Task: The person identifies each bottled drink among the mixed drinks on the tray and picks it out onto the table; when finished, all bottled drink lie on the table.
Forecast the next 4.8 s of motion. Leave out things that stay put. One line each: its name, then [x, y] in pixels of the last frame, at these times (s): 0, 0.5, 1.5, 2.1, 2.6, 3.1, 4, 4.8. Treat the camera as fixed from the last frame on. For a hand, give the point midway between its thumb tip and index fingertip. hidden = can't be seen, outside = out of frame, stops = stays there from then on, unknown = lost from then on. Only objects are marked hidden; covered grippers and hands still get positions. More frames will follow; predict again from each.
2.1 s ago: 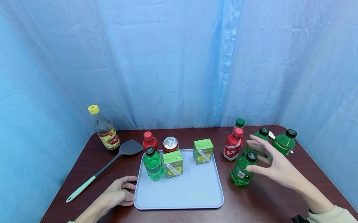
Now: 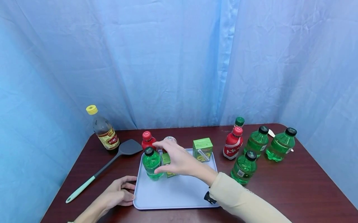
green soda bottle with black cap: [152, 165] [152, 165] [152, 165] [152, 167] [152, 168] [152, 174] [178, 160] [252, 139]
right hand: [157, 157] [153, 159] [154, 160] [153, 162] [153, 166] [152, 173] [179, 159] [258, 135]

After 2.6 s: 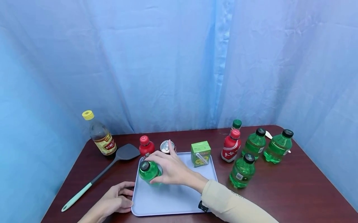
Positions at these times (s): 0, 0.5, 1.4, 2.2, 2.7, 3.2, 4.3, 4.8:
green soda bottle with black cap: [150, 173] [151, 178] [175, 165] [248, 142] [285, 143] [274, 155] [266, 165] [266, 165]
right hand: [151, 171] [150, 178] [177, 163] [255, 138] [294, 136] [282, 149] [274, 158] [274, 159]

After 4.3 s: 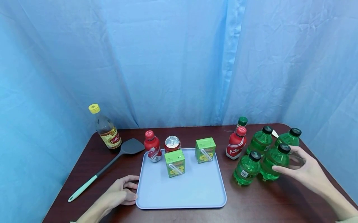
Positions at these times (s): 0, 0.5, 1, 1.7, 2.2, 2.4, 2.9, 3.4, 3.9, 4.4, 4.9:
right hand: [280, 157] [279, 158] [279, 158] [280, 153] [279, 141] [271, 139] [253, 134] [218, 128] [178, 130] [157, 139] [153, 141]

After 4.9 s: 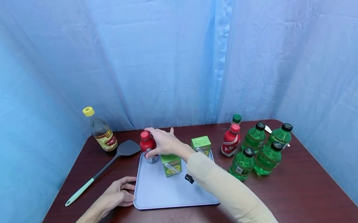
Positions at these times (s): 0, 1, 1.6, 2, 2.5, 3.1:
red drink bottle with red cap: [148, 147] [149, 148] [149, 148] [148, 142] [152, 127] [164, 119]
right hand: [149, 142] [151, 146] [150, 146] [149, 140] [155, 122] [167, 114]

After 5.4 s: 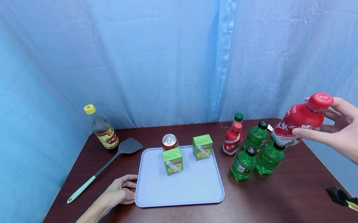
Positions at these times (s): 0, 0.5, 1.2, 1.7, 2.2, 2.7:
red drink bottle with red cap: [300, 121] [312, 130] [307, 147] [298, 153] [295, 158] [295, 158]
right hand: [304, 112] [317, 118] [310, 137] [301, 147] [298, 150] [299, 152]

